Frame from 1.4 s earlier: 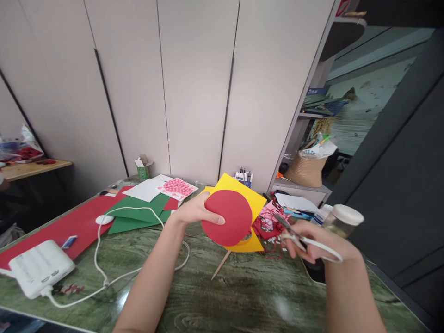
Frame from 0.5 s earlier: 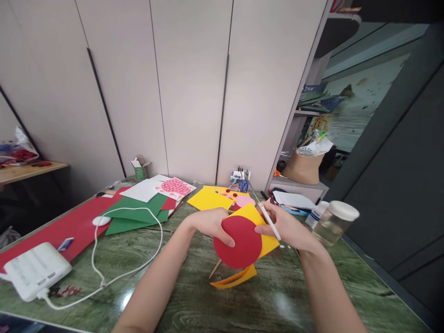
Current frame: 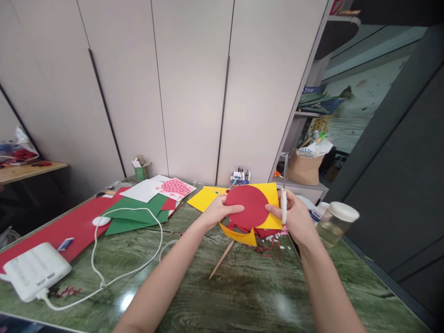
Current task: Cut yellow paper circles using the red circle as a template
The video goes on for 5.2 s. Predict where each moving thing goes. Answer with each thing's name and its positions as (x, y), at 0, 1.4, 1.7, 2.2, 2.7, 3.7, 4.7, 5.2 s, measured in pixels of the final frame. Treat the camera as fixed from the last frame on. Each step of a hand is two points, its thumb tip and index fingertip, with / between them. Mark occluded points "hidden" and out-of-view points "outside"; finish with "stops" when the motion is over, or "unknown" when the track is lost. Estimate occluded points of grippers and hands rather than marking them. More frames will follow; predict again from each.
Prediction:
red paper circle: (246, 206) (215, 182) (224, 187) (224, 188) (223, 187) (217, 184) stops
white-handled scissors: (284, 190) (253, 216) (259, 213) (259, 212) (258, 211) stops
yellow paper piece, trimmed round: (262, 205) (226, 171) (235, 175) (236, 175) (235, 175) (233, 173) (233, 177) (231, 177)
left hand: (245, 208)/(247, 205) (220, 186)/(216, 182) (228, 192)/(224, 186) (229, 193)/(227, 188) (226, 192)/(223, 181) (222, 190)/(220, 182) (223, 194)/(222, 183) (220, 194)/(219, 183)
right hand: (265, 206)/(274, 199) (244, 219)/(252, 240) (251, 215)/(253, 234) (250, 213)/(259, 236) (247, 214)/(258, 236) (245, 217)/(259, 236) (247, 215)/(258, 237) (246, 219)/(259, 236)

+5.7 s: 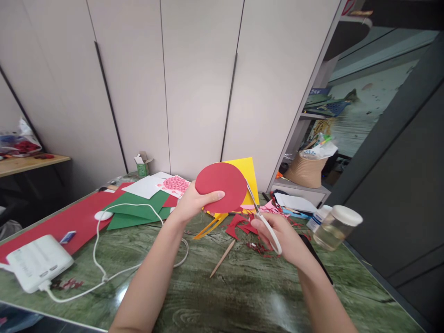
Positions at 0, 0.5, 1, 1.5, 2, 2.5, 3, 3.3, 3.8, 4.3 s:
red paper circle: (221, 186) (236, 211) (241, 231) (249, 207) (232, 186) (219, 177) (230, 183) stops
white-handled scissors: (259, 214) (270, 213) (282, 213) (296, 199) (305, 204) (266, 224) (269, 219) (267, 217) (265, 216) (264, 216)
yellow paper piece, trimmed round: (236, 178) (257, 218) (256, 249) (261, 224) (251, 197) (239, 179) (249, 184) stops
left hand: (223, 194)/(223, 182) (234, 217)/(240, 203) (240, 239)/(243, 233) (250, 216)/(252, 212) (236, 192)/(237, 201) (224, 181)/(227, 184) (234, 187)/(237, 192) (235, 191)/(237, 199) stops

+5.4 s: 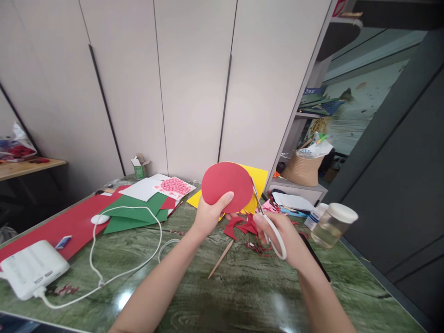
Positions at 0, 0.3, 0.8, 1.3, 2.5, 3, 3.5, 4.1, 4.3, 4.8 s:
red paper circle: (227, 187) (226, 187) (225, 185) (227, 188) (220, 187) (222, 191) (218, 191) (216, 195) stops
yellow paper piece, trimmed round: (253, 184) (252, 184) (252, 184) (255, 187) (249, 188) (251, 194) (248, 196) (245, 203) (245, 204) (242, 208)
left hand: (233, 193)/(232, 196) (232, 193)/(232, 197) (230, 191)/(230, 196) (233, 195)/(232, 198) (225, 195)/(222, 197) (224, 201)/(224, 199) (219, 201)/(219, 198) (216, 204)/(217, 200) (218, 206)/(219, 201) (213, 206)/(216, 198)
right hand: (252, 215)/(262, 239) (251, 215)/(262, 239) (250, 216)/(262, 237) (252, 215)/(261, 237) (248, 218)/(262, 238) (249, 219)/(261, 237) (246, 222)/(264, 237) (246, 223)/(261, 239) stops

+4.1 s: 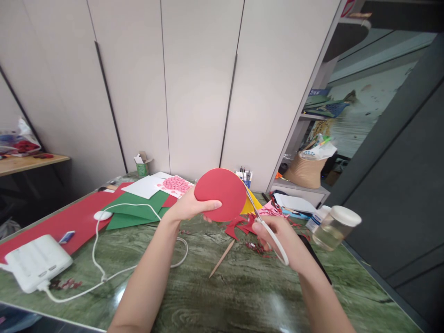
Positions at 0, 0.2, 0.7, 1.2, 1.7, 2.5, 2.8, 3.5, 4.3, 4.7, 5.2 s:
red paper circle: (220, 194) (222, 195) (218, 197) (220, 201) (220, 203) (221, 202) (219, 201) (240, 224) (227, 186) (221, 180) (225, 186)
white-handled scissors: (259, 218) (260, 219) (258, 220) (260, 222) (259, 222) (262, 224) (265, 225) (282, 209) (290, 208) (270, 214) (270, 214)
yellow paper piece, trimmed round: (249, 203) (249, 205) (246, 209) (247, 214) (247, 213) (249, 213) (249, 212) (254, 221) (248, 192) (246, 185) (249, 192)
left hand: (220, 204)/(221, 199) (221, 205)/(222, 200) (217, 206)/(219, 198) (219, 210)/(223, 198) (217, 212)/(222, 197) (218, 212)/(223, 199) (216, 211)/(223, 196) (238, 233)/(248, 216) (229, 193)/(229, 184) (224, 187)/(222, 178) (229, 193)/(226, 183)
right hand: (250, 223)/(265, 240) (250, 223)/(265, 239) (249, 227)/(264, 242) (251, 228)/(263, 243) (249, 229)/(261, 243) (254, 229)/(266, 247) (259, 232)/(271, 247) (262, 217)/(273, 217) (272, 211)/(280, 220) (259, 218)/(276, 231) (259, 218)/(276, 230)

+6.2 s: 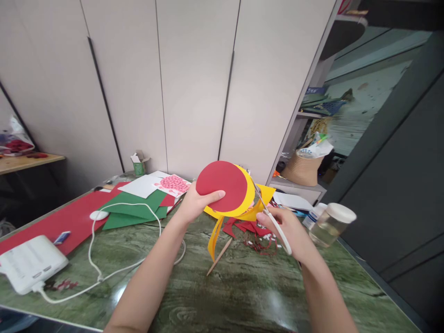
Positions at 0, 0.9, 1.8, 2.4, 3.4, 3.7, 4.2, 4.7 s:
red paper circle: (221, 186) (219, 185) (218, 188) (219, 189) (211, 178) (194, 167) (204, 175) (216, 184)
white-handled scissors: (266, 212) (263, 211) (259, 213) (272, 207) (271, 202) (230, 215) (231, 227) (278, 206)
yellow paper piece, trimmed round: (246, 192) (242, 192) (239, 195) (239, 197) (245, 197) (204, 223) (195, 238) (195, 238)
curved yellow paper offcut: hidden hidden hidden (215, 261) (215, 261) (215, 261) (216, 247) (261, 221)
left hand: (224, 193)/(222, 181) (221, 192)/(219, 176) (220, 195)/(221, 181) (220, 195)/(220, 181) (216, 185)/(214, 177) (198, 172)/(192, 156) (206, 182)/(205, 169) (215, 189)/(214, 172)
right hand: (255, 217)/(267, 228) (254, 218)/(270, 228) (251, 218)/(269, 228) (264, 208)/(273, 221) (257, 199)/(256, 208) (224, 215)/(221, 223) (229, 229)/(229, 224) (277, 207)/(280, 210)

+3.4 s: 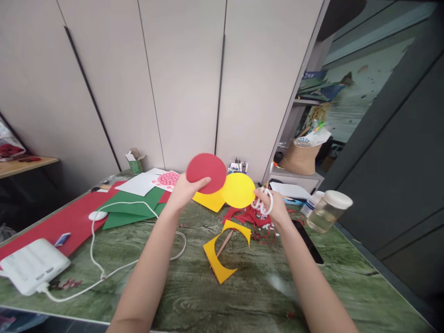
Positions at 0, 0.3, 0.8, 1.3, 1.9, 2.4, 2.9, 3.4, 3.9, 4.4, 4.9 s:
red paper circle: (206, 173) (187, 163) (198, 170) (211, 179) (204, 193) (194, 214) stops
white-handled scissors: (265, 194) (226, 209) (228, 221) (275, 197) (258, 217) (258, 219) (257, 243) stops
yellow paper piece, trimmed round: (239, 191) (201, 218) (192, 234) stops
curved yellow paper offcut: (215, 253) (215, 253) (214, 240) (257, 213) stops
square yellow paper sheet: (210, 199) (210, 199) (210, 199) (210, 199) (210, 199) (223, 182) (229, 174) (241, 210) (244, 217) (243, 213) (253, 189)
left hand: (211, 180)/(209, 172) (191, 168)/(185, 151) (200, 178)/(199, 164) (211, 184)/(208, 167) unknown
right hand: (254, 191)/(254, 200) (221, 209)/(220, 217) (228, 222)/(228, 217) (275, 198)/(278, 200) (258, 223)/(258, 219) (260, 226)/(259, 222) (247, 206)/(244, 209) (258, 207)/(252, 205) (258, 199)/(259, 185) (254, 202)/(255, 201) (251, 201)/(251, 207)

